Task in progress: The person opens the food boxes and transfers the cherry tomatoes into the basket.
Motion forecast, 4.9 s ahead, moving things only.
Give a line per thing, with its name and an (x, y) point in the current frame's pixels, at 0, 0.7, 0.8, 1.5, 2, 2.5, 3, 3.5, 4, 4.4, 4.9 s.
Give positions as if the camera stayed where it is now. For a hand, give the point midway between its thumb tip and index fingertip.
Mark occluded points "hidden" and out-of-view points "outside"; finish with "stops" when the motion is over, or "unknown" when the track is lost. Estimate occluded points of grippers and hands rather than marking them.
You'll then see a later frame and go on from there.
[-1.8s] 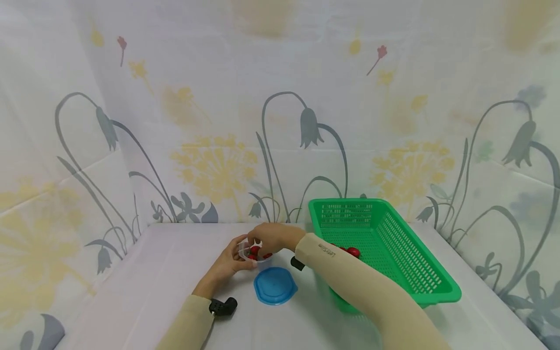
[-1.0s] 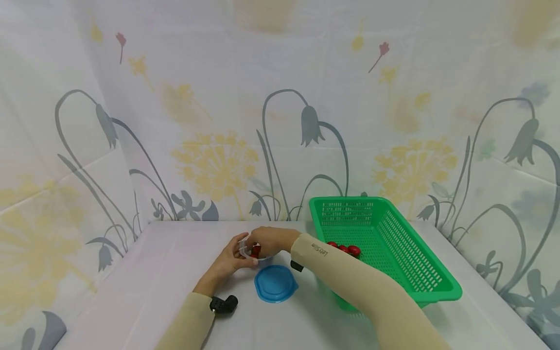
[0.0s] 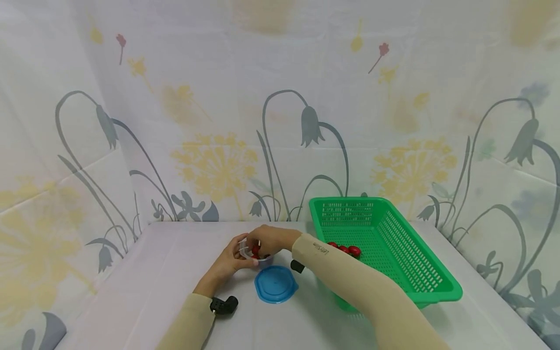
red cherry tomato: (255, 249) (256, 242) (256, 240) (280, 237) (309, 233) (337, 234) (344, 235) (343, 238) stops
right hand: (258, 252) (258, 245) (258, 244) (281, 240) (310, 236) (337, 236) (345, 237) (343, 238) (342, 238) (342, 237) (339, 230)

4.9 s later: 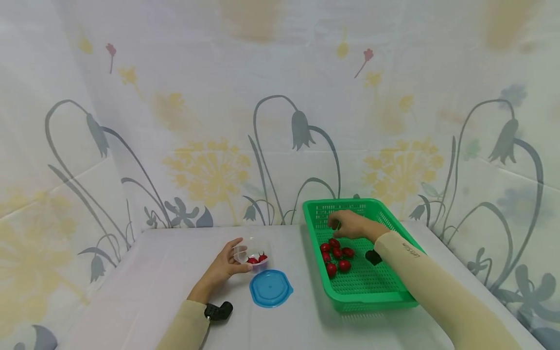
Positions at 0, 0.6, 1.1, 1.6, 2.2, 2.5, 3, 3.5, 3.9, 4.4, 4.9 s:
red cherry tomato: (252, 261) (252, 261) (252, 261) (252, 261) (252, 261) (252, 261) (252, 261) (251, 257) (250, 256) (249, 252) (252, 241)
right hand: (332, 232) (317, 217) (290, 217) (265, 229) (255, 248) (253, 252) (250, 260) (250, 262) (250, 261) (251, 256) (254, 244)

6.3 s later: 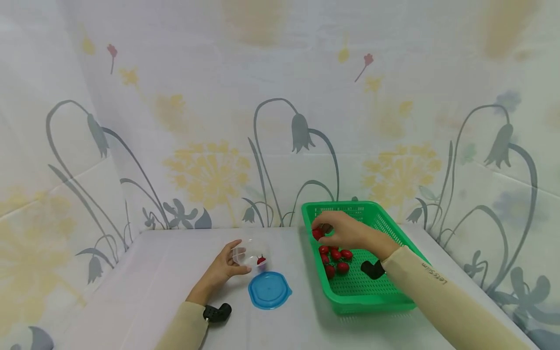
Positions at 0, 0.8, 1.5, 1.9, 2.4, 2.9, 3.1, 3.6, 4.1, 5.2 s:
red cherry tomato: (318, 234) (340, 235) (343, 240) stops
right hand: (317, 236) (340, 237) (343, 240) (343, 240) (343, 240) (339, 233) (336, 228) (318, 218) (293, 219) (255, 244)

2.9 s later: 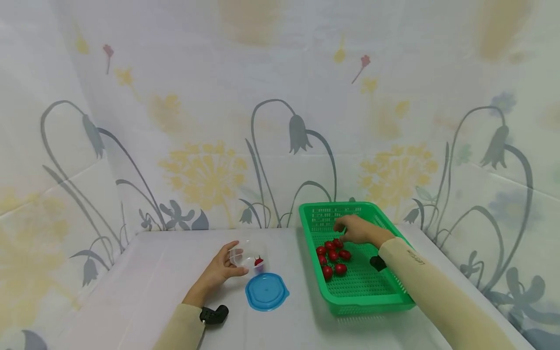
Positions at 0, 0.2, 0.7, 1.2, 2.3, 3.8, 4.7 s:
right hand: (337, 234) (333, 229) (315, 219) (290, 220) (252, 246) (250, 259) (243, 265)

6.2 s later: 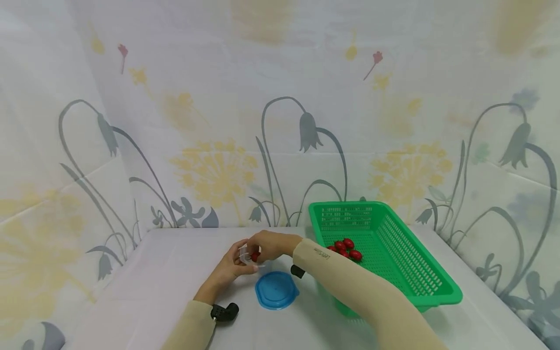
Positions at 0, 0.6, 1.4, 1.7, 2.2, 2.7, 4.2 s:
red cherry tomato: (255, 256) (262, 244) (313, 236) (334, 237) (352, 236) (358, 241) (362, 248)
right hand: (256, 260) (264, 248) (314, 240) (335, 240) (353, 238) (358, 242) (352, 234)

